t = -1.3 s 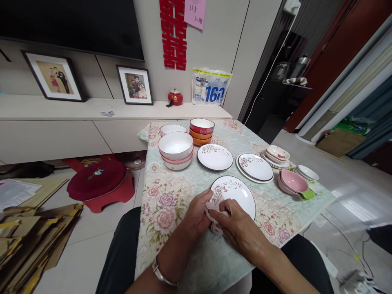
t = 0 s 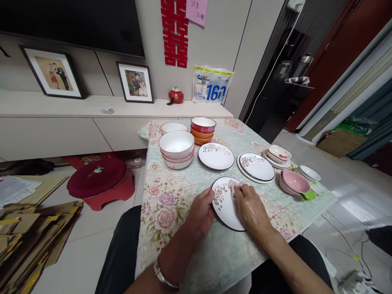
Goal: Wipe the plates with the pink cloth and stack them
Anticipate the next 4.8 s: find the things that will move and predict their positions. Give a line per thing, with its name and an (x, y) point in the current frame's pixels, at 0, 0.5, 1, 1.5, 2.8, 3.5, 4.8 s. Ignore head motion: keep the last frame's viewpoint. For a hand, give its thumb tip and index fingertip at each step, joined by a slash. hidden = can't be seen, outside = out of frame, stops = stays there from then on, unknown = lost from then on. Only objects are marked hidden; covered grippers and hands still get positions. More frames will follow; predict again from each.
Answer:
pink cloth: (234, 188) (217, 193) (239, 203) (222, 192) (237, 185) (218, 193) (221, 204)
right hand: (243, 198)/(234, 188) (222, 200)/(217, 197) (244, 209)/(240, 208) (222, 188)/(222, 190) (237, 187)/(239, 188) (223, 195)/(216, 192) (225, 208)/(217, 204)

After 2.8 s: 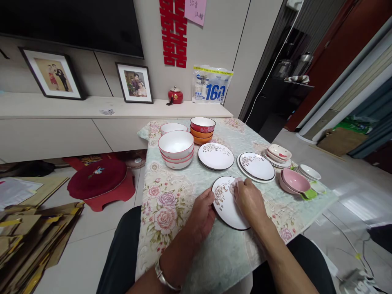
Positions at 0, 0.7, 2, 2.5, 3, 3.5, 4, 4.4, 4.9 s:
pink cloth: (237, 185) (218, 193) (221, 204) (237, 189) (221, 187) (222, 199) (242, 201) (233, 187) (234, 203)
right hand: (237, 186)/(239, 188) (223, 195)/(216, 192) (225, 208)/(218, 204) (240, 191)/(242, 191) (224, 188)/(222, 191) (228, 206)/(221, 205) (246, 202)/(246, 203) (236, 188)/(235, 190) (234, 202)/(227, 201)

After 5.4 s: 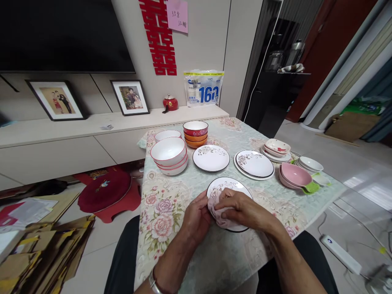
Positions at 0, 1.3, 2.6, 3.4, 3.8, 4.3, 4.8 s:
pink cloth: (218, 209) (215, 179) (218, 188) (220, 215) (230, 191) (226, 185) (230, 224)
right hand: (222, 212)/(216, 217) (218, 187)/(212, 181) (222, 193)/(219, 195) (224, 216)/(216, 218) (237, 192)/(231, 194) (231, 188)/(225, 184) (234, 221)/(232, 222)

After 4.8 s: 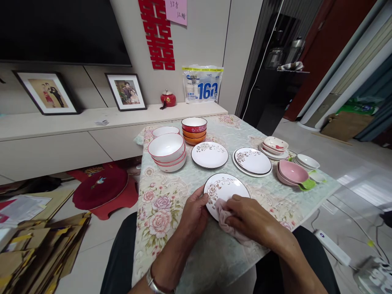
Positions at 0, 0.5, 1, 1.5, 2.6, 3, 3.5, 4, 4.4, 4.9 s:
white floral plate with dark rim: (227, 199) (228, 200) (225, 199) (225, 197) (234, 188) (226, 196) (227, 204) stops
pink cloth: (228, 220) (240, 185) (229, 191) (212, 212) (266, 179) (252, 179) (232, 181) (221, 179) (203, 192) (202, 203)
left hand: (214, 194)/(214, 182) (214, 193)/(213, 182) (213, 192)/(212, 182) (211, 190)/(210, 182) (211, 188)/(214, 184) (215, 195)/(216, 189) (216, 205)/(217, 190) (218, 209)/(218, 190) (218, 210)/(218, 192) (199, 183)/(213, 189)
right hand: (232, 217)/(230, 218) (245, 183)/(244, 185) (237, 192)/(234, 194) (225, 216)/(210, 206) (253, 178)/(253, 166) (244, 181)/(244, 175) (233, 183)/(228, 179) (225, 182)/(218, 177) (208, 196)/(200, 194) (206, 213)/(206, 220)

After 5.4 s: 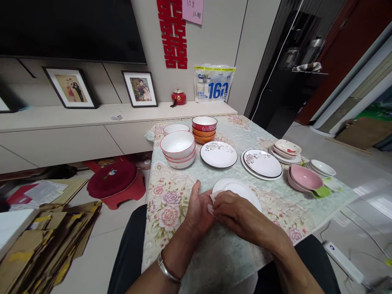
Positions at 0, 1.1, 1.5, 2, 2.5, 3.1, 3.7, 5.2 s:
pink cloth: (212, 205) (211, 202) (233, 221) (247, 187) (223, 186) (224, 181) (249, 182) (245, 186)
left hand: (203, 179)/(226, 185) (212, 184)/(224, 185) (219, 191)/(220, 187) (217, 192)/(218, 187) (223, 193)/(222, 188) (227, 197)/(226, 188) (226, 197)/(224, 188) (220, 192)/(218, 186)
right hand: (218, 215)/(215, 223) (218, 210)/(215, 218) (241, 226)/(242, 237) (248, 192)/(247, 194) (228, 194)/(218, 187) (230, 188)/(221, 180) (251, 182)/(248, 183) (245, 186)/(245, 186)

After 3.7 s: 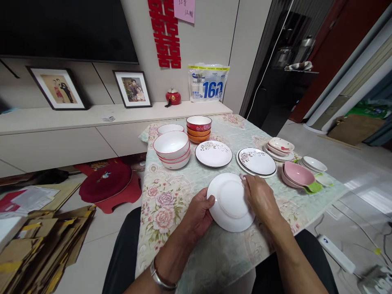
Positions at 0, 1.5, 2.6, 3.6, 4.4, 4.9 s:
pink cloth: (244, 180) (240, 185) (216, 183) (233, 195) (242, 215) (240, 185)
left hand: (220, 196)/(219, 188) (215, 192)/(213, 186) (217, 193)/(215, 187) (216, 192)/(215, 187) (212, 190)/(212, 188) (212, 191)/(212, 189)
right hand: (245, 180)/(243, 181) (240, 185)/(240, 185) (221, 190)/(216, 184) (235, 199)/(235, 200) (255, 217)/(247, 221) (243, 187)/(241, 191)

